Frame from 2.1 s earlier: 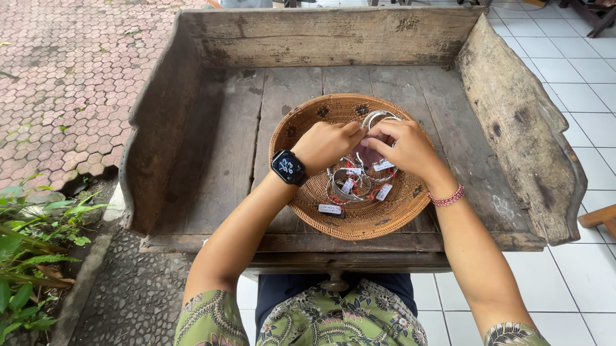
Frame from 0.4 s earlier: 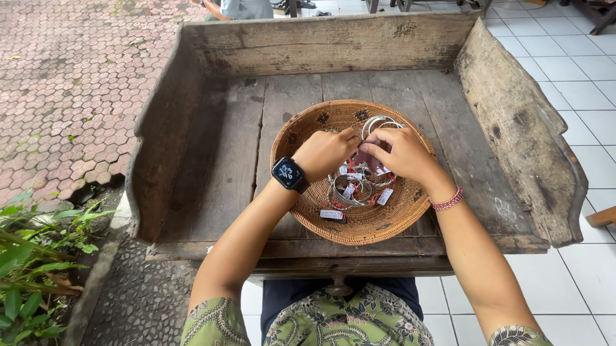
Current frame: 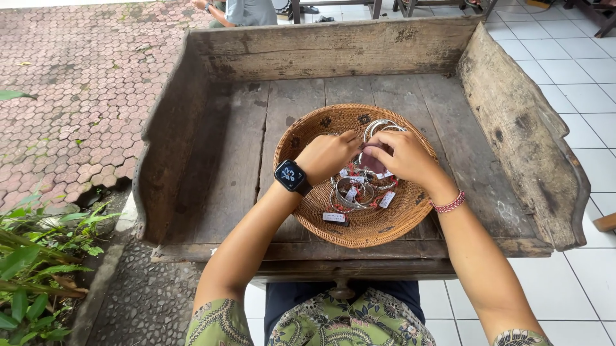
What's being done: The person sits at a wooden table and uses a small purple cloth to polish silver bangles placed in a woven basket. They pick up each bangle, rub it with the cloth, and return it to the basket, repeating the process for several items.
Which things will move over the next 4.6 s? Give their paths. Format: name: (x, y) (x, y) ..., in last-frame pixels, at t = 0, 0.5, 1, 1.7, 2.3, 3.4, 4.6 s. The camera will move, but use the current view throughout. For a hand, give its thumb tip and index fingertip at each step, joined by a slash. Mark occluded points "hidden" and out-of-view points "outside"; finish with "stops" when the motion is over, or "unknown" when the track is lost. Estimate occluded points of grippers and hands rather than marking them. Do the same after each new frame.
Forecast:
small purple polishing cloth: (373, 160) (376, 153) (376, 151) (375, 149) (378, 145) (374, 145) (377, 140)
ornate silver bangle: (362, 145) (363, 140) (364, 140) (362, 139) (362, 136) (363, 135) (363, 130)
left hand: (355, 150)/(352, 150) (355, 144)/(355, 140) (354, 143)/(354, 140) (355, 142)/(355, 138) (356, 140)/(353, 136) (355, 137)/(355, 133) (354, 134)/(356, 126)
right hand: (366, 148)/(366, 149) (370, 140)/(365, 136) (369, 139)/(367, 139) (370, 140)/(366, 135) (371, 139)/(369, 135) (366, 138)/(373, 143) (373, 132)/(367, 133)

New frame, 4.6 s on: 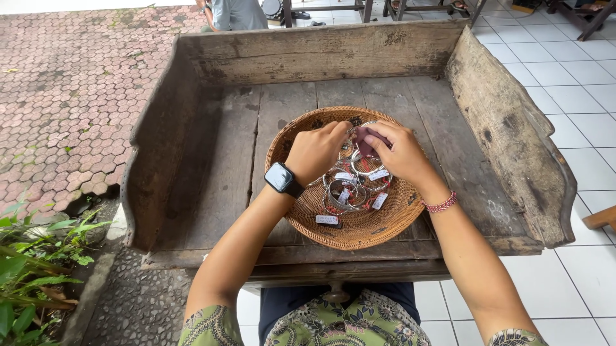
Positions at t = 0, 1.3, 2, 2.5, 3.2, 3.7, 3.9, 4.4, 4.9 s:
small purple polishing cloth: (368, 141) (368, 149) (367, 145) (370, 145) (372, 145) (373, 148) (376, 153) (370, 159) (369, 152)
left hand: (345, 136)/(347, 128) (349, 146)/(357, 137) (346, 137)/(350, 126) (346, 139)/(356, 132) (346, 137)/(353, 125) (348, 140)/(357, 130) (351, 144)/(360, 137) (349, 148)/(356, 140) (349, 141)/(351, 132)
right hand: (364, 133)/(358, 135) (359, 139)/(362, 151) (362, 142)/(357, 138) (360, 138)/(360, 150) (367, 137)/(359, 139) (367, 138)/(360, 153) (368, 141)/(362, 157) (366, 154)/(358, 168) (363, 145)/(354, 155)

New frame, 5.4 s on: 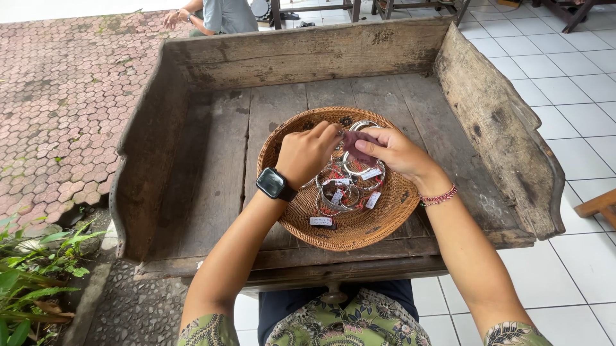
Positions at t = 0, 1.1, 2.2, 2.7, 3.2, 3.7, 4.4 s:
small purple polishing cloth: (358, 145) (355, 139) (355, 139) (359, 142) (365, 126) (363, 135) (357, 146)
ornate silver bangle: (343, 134) (336, 131) (336, 120) (346, 130) (346, 108) (350, 117) (347, 128)
left hand: (338, 139)/(338, 131) (335, 137)/(332, 133) (326, 126)/(319, 124) (336, 136)/(335, 131) (330, 127)/(328, 121) (332, 129)/(333, 120) (332, 134)/(337, 126)
right hand: (351, 142)/(344, 151) (352, 140)/(352, 144) (353, 138)/(354, 137) (352, 139)/(352, 126) (369, 117)/(370, 111) (367, 122)/(366, 115) (355, 132)/(353, 124)

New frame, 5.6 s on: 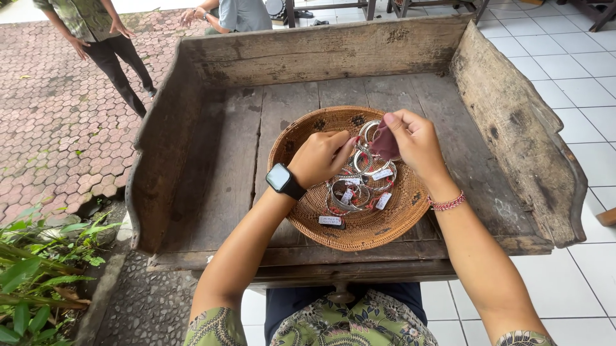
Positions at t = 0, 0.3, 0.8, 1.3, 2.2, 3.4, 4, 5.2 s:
small purple polishing cloth: (385, 141) (397, 136) (402, 148) (376, 179) (375, 178) (364, 156) (363, 159) (357, 152)
left hand: (354, 143)/(344, 153) (358, 152)/(346, 159) (362, 158)/(349, 163) (375, 174)/(355, 172) (356, 149)/(349, 152) (355, 142)/(347, 147) (355, 144)/(348, 147) (347, 140)/(343, 143)
right hand: (387, 113)/(381, 127) (412, 107)/(401, 112) (403, 109)/(384, 112) (378, 150)/(356, 119) (375, 179)/(371, 175) (356, 153)/(358, 147) (357, 155)/(355, 150) (365, 159)/(355, 149)

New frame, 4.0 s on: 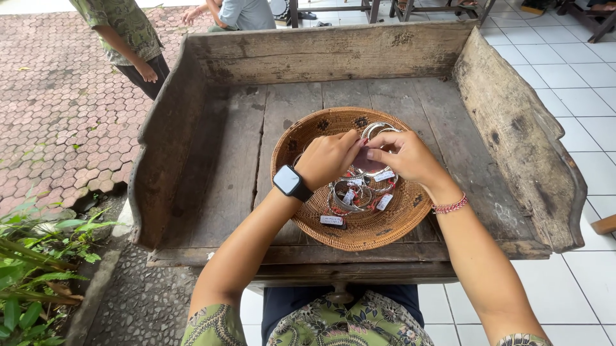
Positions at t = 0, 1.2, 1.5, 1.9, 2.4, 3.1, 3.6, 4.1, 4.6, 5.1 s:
small purple polishing cloth: (368, 160) (363, 153) (373, 152) (368, 137) (366, 141) (363, 144) (369, 141) (367, 140) (366, 148) (364, 145)
ornate silver bangle: (365, 143) (354, 146) (361, 143) (365, 125) (365, 127) (358, 126) stops
left hand: (360, 145)/(352, 148) (352, 141)/(348, 143) (358, 143)/(352, 146) (348, 131)/(347, 133) (351, 134)/(349, 135) (345, 126)/(342, 129) (344, 126)/(343, 129) (338, 123)/(338, 129) (350, 130)/(346, 133) (341, 124)/(338, 128)
right hand: (361, 155)/(359, 150) (369, 160)/(360, 149) (370, 144)/(366, 149) (374, 135)/(368, 133) (370, 137)/(375, 145) (370, 137)/(365, 130) (375, 129)/(371, 125) (383, 131)/(374, 127) (368, 139)/(374, 138) (365, 149)/(368, 133)

